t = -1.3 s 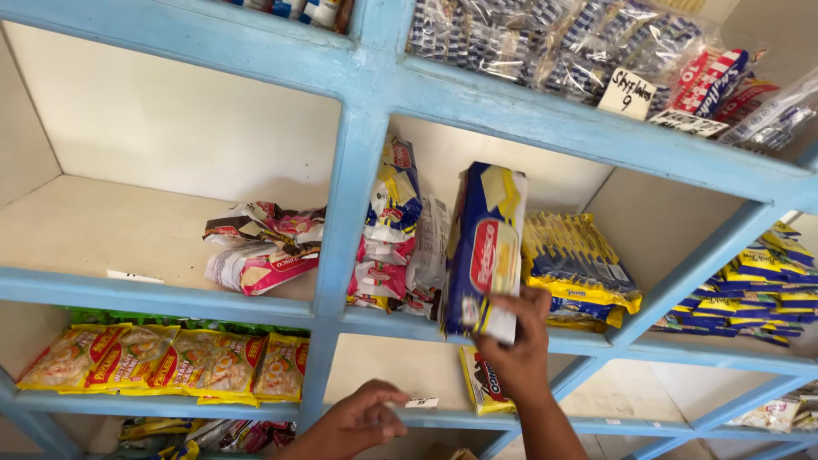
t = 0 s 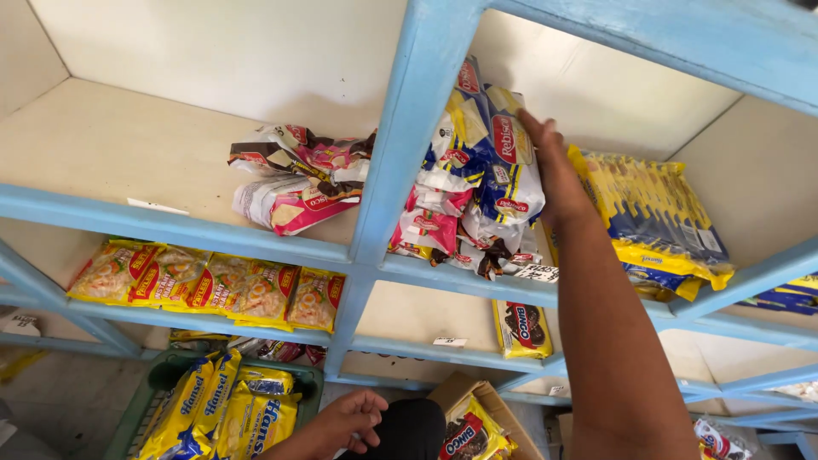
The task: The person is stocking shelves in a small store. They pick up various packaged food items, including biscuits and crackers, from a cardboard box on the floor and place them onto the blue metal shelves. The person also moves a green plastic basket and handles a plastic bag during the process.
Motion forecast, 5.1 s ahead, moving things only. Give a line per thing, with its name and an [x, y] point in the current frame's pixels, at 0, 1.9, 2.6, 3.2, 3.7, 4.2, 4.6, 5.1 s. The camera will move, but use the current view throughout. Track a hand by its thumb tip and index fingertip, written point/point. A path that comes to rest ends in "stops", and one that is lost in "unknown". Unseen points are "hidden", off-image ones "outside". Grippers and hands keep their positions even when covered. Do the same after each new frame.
blue Rebisco cracker pack: [509, 160] hidden hidden hidden [518, 228] [518, 228] hidden hidden
left hand: [375, 416]/[381, 408] [181, 433]/[176, 412] [181, 441]/[168, 421] outside outside outside outside outside

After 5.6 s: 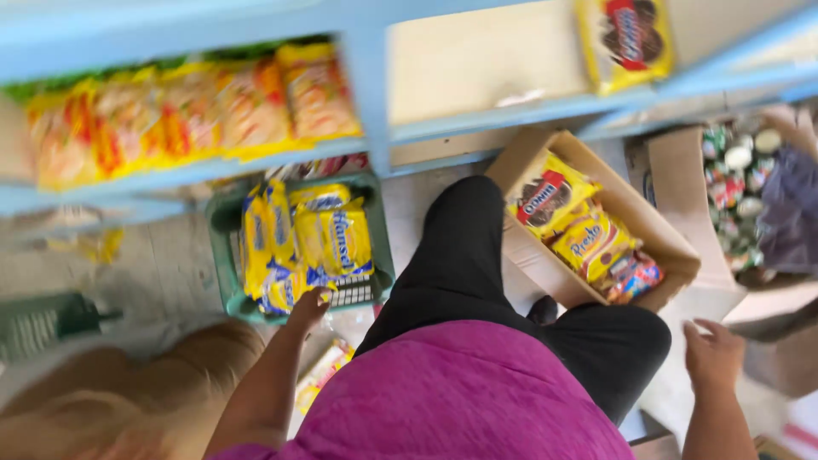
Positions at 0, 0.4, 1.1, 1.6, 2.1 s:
left hand: [329, 302]/[330, 286] [360, 301]/[359, 289] [397, 303]/[391, 303] [382, 334]/[384, 323] [364, 340]/[357, 324]
right hand: [681, 322]/[695, 319] [599, 322]/[626, 309] [588, 345]/[599, 333] [560, 364]/[571, 350] [552, 339]/[558, 324]

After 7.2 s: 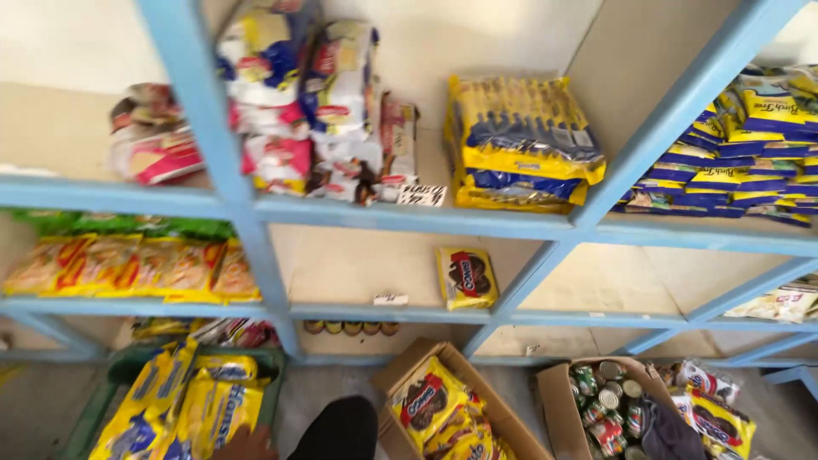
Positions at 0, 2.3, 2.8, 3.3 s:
yellow and white Rebisco cracker pack: hidden [324, 69] [348, 81] [329, 88]

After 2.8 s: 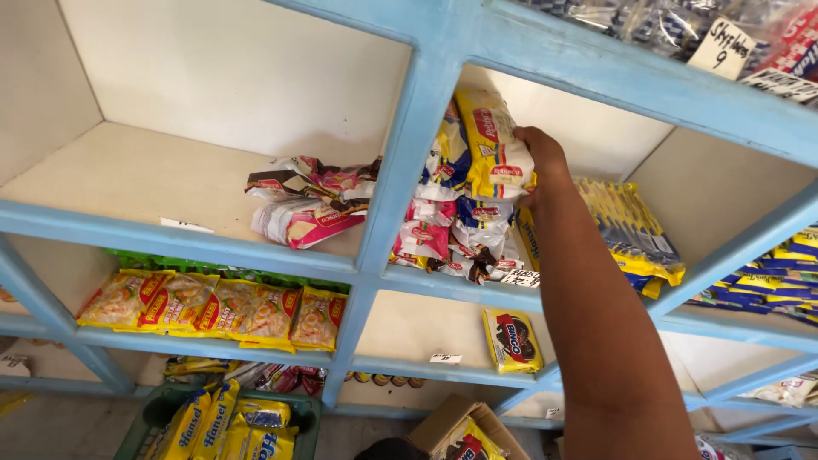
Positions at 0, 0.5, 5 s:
right hand: [512, 130]/[498, 137] [539, 135]/[498, 135] unknown

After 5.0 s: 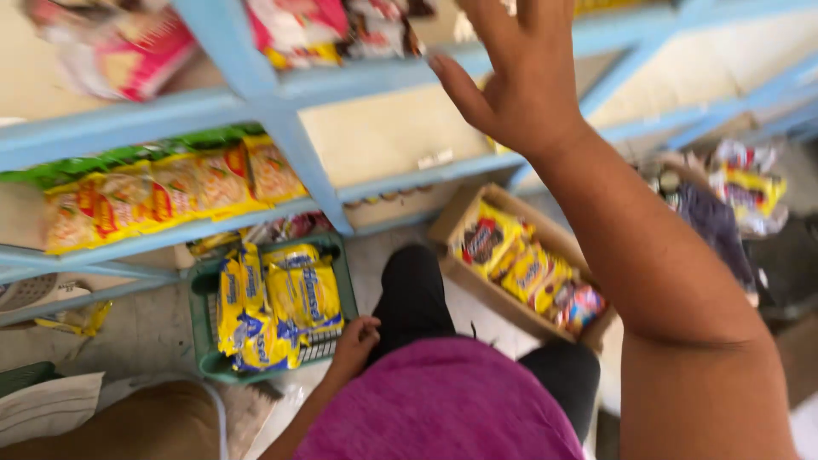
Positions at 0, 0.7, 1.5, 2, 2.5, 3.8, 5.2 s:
red-brown Wafrets pack: [579, 308] [579, 308] [579, 308] [574, 300] [568, 293] [487, 279] outside
left hand: [376, 337]/[376, 325] [435, 305]/[438, 295] [428, 291]/[428, 287] [423, 295]/[427, 290] [428, 282]/[427, 279] [458, 308]/[432, 246] [429, 305]/[431, 292]

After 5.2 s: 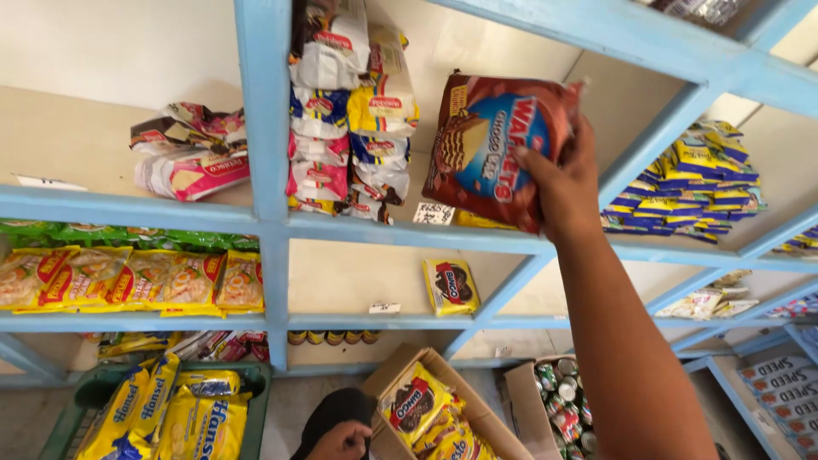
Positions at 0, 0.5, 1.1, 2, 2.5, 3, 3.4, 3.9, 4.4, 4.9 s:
red-brown Wafrets pack: [501, 149] [478, 133] [496, 161] [467, 167] [441, 170] [436, 169] [434, 181] [455, 181] hidden hidden
left hand: [366, 447]/[371, 431] [361, 317]/[375, 303] [487, 125]/[542, 82] [460, 119]/[473, 111] [441, 124]/[449, 121] [431, 120]/[446, 115] [414, 137]/[422, 129] [453, 135]/[470, 132] [396, 322]/[416, 314] [398, 444]/[407, 442]
right hand: [522, 151]/[562, 104] [481, 139]/[499, 93] [480, 144]/[537, 77] [464, 186]/[513, 115] [467, 160]/[479, 125] [435, 182]/[434, 163] [440, 175]/[448, 143] [484, 218]/[490, 170] [574, 433]/[580, 423] [447, 455]/[452, 449]

